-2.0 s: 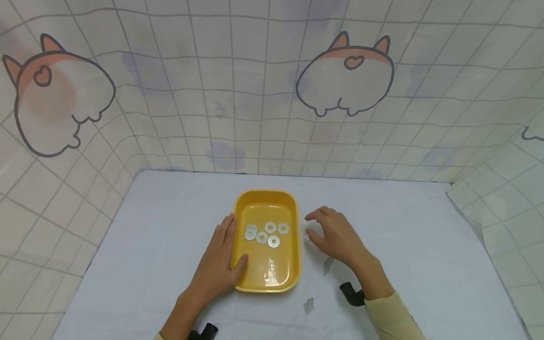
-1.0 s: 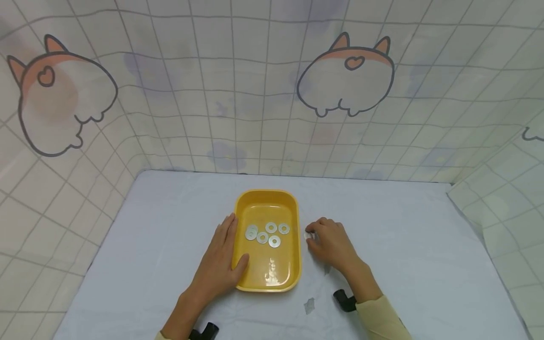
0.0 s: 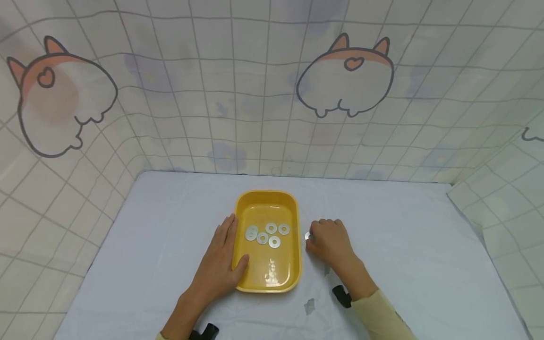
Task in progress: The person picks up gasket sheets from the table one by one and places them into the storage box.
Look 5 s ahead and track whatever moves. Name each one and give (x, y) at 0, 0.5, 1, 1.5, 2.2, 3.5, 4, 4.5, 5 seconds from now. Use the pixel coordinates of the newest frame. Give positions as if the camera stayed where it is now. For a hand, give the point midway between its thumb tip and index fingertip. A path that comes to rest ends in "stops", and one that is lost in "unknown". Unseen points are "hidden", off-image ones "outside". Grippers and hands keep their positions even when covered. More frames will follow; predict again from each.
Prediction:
silver metal washer: (309, 236) (311, 237) (313, 239) (311, 237) (312, 235) (300, 226) (287, 226) (276, 228) (264, 239)
right hand: (309, 236) (308, 239) (308, 236) (308, 236) (309, 232) (298, 226) (287, 225) (274, 230) (263, 239)

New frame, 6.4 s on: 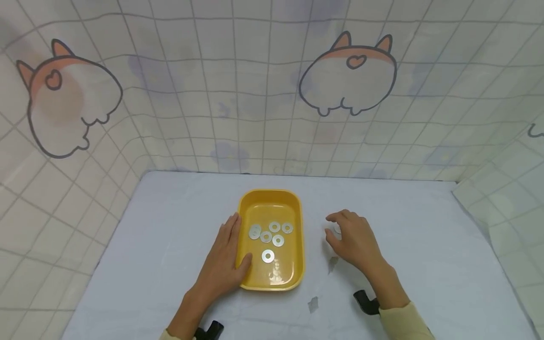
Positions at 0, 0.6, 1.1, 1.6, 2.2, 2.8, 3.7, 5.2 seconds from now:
right hand: (324, 224) (331, 227) (333, 227) (335, 228) (338, 231) stops

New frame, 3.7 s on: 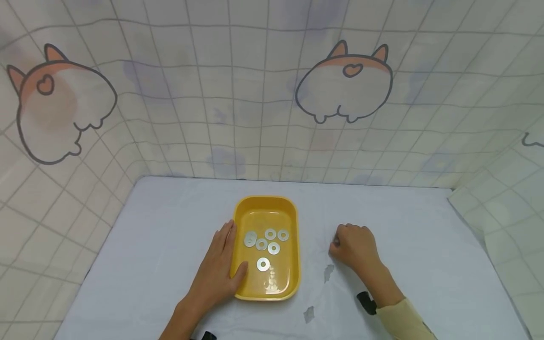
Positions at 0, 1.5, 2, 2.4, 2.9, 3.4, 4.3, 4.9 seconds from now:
silver metal washer: (336, 241) (338, 240) (338, 241) (336, 243) (327, 240) (321, 234) (310, 231) (293, 227)
right hand: (335, 240) (334, 239) (335, 239) (332, 241) (324, 238) (317, 234) (306, 229) (292, 226)

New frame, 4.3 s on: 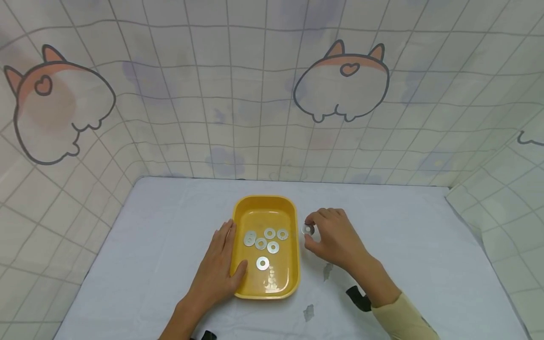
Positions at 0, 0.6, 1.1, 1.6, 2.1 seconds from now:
silver metal washer: (309, 230) (292, 226) (280, 219) (272, 215) (264, 213)
right hand: (305, 228) (291, 225) (279, 219) (271, 215) (265, 212)

